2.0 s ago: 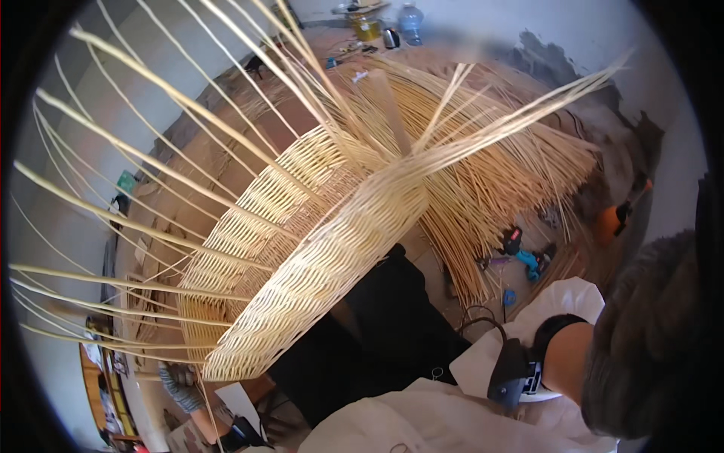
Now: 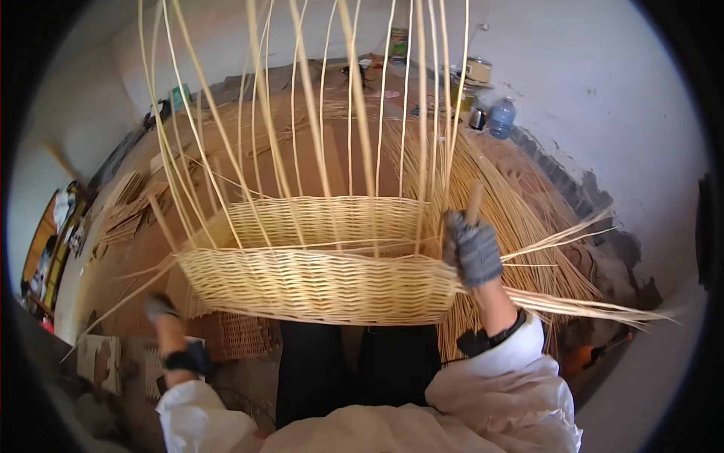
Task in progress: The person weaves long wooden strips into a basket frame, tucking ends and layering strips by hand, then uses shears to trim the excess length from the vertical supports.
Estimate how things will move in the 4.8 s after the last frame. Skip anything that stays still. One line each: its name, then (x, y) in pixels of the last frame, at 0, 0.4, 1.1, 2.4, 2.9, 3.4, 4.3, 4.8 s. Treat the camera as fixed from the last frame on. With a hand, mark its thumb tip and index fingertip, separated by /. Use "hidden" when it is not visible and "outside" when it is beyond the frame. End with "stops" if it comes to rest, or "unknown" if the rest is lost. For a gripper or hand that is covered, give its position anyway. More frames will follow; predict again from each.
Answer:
woven wicker basket with upright strips: (317, 263) (290, 273) (356, 279) (316, 314) (338, 312) (344, 308) (357, 309) (332, 316)
left hand: (169, 281)/(166, 280) (429, 258)/(429, 247) (304, 181)/(314, 195) (327, 304)/(316, 294) (338, 301)/(325, 285) (344, 299)/(322, 287) (397, 302)/(370, 280) (325, 306)/(311, 284)
right hand: (450, 207)/(449, 227) (457, 308)/(469, 285) (426, 196)/(428, 205) (320, 283)/(319, 275) (384, 270)/(385, 265) (387, 248)/(385, 247) (434, 235)/(430, 226) (346, 282)/(351, 280)

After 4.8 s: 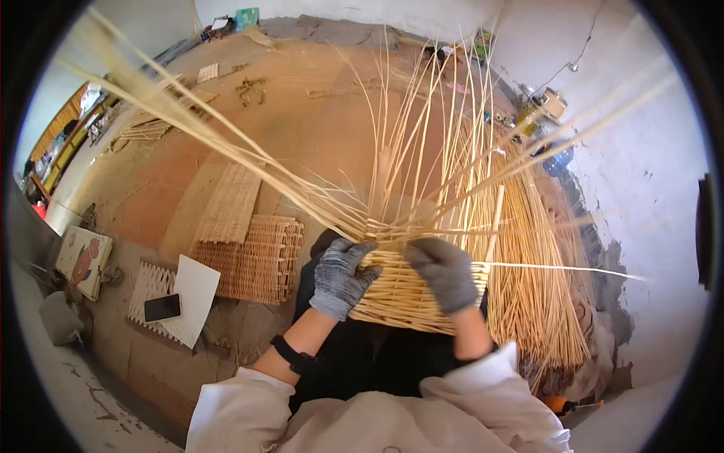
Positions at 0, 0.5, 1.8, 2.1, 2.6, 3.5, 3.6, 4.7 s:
left hand: (376, 272)/(370, 242) (388, 273)/(386, 240) (502, 253)/(501, 253) (361, 272)/(365, 264) (309, 314)/(315, 296) (416, 245)/(386, 246) (416, 244)/(384, 240) (369, 264)/(353, 245)
right hand: (417, 254)/(419, 253) (445, 252)/(441, 252) (444, 243)/(437, 238) (445, 241)/(435, 243) (445, 242)/(439, 242) (483, 246)/(484, 221) (493, 244)/(497, 222) (308, 254)/(323, 241)

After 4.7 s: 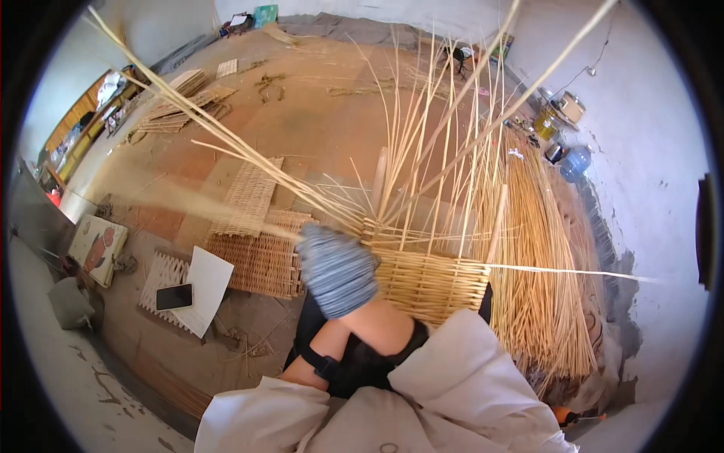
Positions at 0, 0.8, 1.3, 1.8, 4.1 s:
woven wicker basket with upright strips: (419, 283) (407, 294) (429, 291) (394, 293) (407, 287)
left hand: (371, 264)/(357, 244) (362, 244)/(342, 245) (404, 219)/(394, 201) (448, 285)/(431, 256) (477, 284)/(467, 251)
right hand: (308, 252)/(324, 240) (468, 245)/(464, 243) (472, 260)/(472, 253) (509, 255)/(517, 245) (499, 227)/(501, 213)

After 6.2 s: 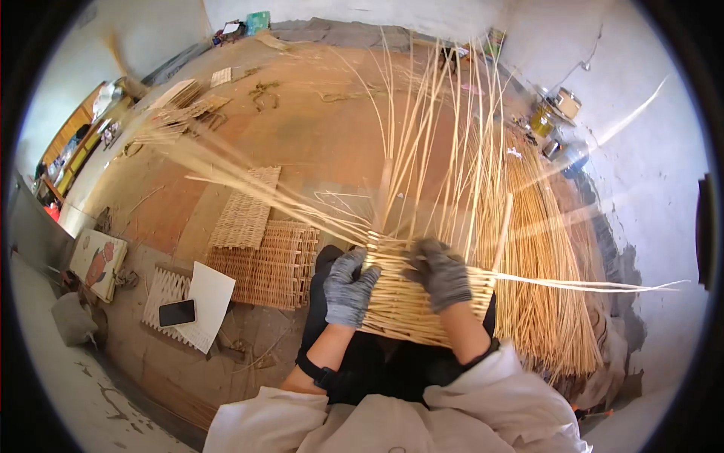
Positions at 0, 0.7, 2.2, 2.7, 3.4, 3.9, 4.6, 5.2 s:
woven wicker basket with upright strips: (413, 292) (416, 300) (413, 297) (418, 297) (428, 290) (410, 298) (421, 294) (415, 296)
left hand: (374, 269)/(363, 254) (442, 292)/(432, 255) (435, 289)/(417, 251) (489, 293)/(477, 256) (379, 268)/(367, 252) (383, 259)/(370, 252) (473, 291)/(457, 258) (390, 275)/(371, 252)
right hand: (418, 258)/(413, 250) (472, 242)/(474, 234) (459, 248)/(457, 243) (499, 229)/(516, 197) (297, 272)/(306, 262) (422, 232)/(419, 218) (499, 239)/(511, 216) (403, 244)/(403, 241)

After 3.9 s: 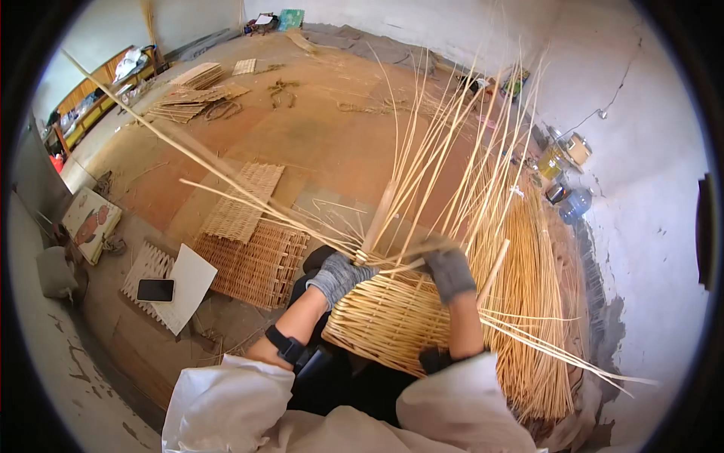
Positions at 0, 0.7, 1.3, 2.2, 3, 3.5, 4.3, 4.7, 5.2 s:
woven wicker basket with upright strips: (396, 315) (408, 313) (401, 313) (417, 317) (407, 316) (418, 312) (410, 309) stops
left hand: (377, 271)/(366, 262) (460, 319)/(451, 284) (380, 288)/(366, 261) (416, 290)/(428, 273) (471, 332)/(464, 288) (451, 283)/(456, 284) (362, 274)/(355, 256) (345, 262)/(349, 256) (389, 285)/(388, 261)
right hand: (421, 251)/(421, 237) (496, 273)/(512, 252) (400, 260)/(400, 258) (458, 323)/(453, 303) (510, 259)/(513, 249) (497, 298)/(512, 271) (381, 311)/(368, 287) (332, 253)/(345, 251) (436, 267)/(434, 264)

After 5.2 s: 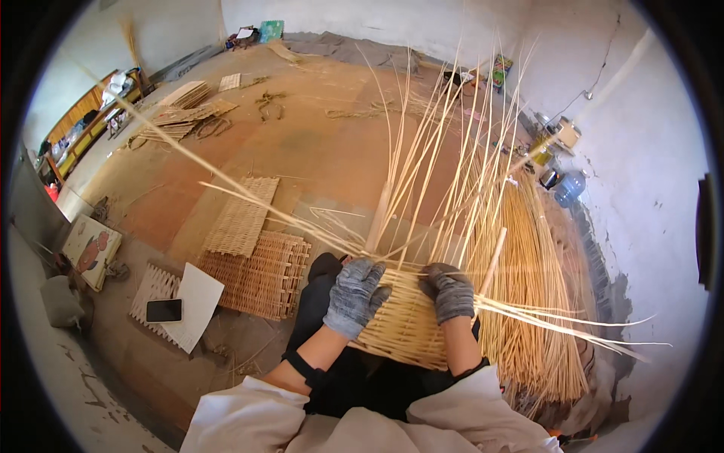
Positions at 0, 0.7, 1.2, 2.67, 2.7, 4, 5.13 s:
woven wicker basket with upright strips: (407, 311) (410, 315) (410, 312) (405, 316) (405, 317) (390, 316) (402, 316)
left hand: (386, 288)/(382, 265) (405, 253)/(402, 237) (451, 313)/(448, 273) (386, 290)/(376, 270) (387, 289)/(379, 269) (464, 321)/(453, 292) (411, 295)/(404, 268)
right hand: (431, 265)/(429, 263) (463, 287)/(459, 280) (476, 247)/(479, 230) (382, 265)/(393, 259) (383, 263)/(394, 257) (498, 291)/(513, 271) (464, 271)/(475, 252)

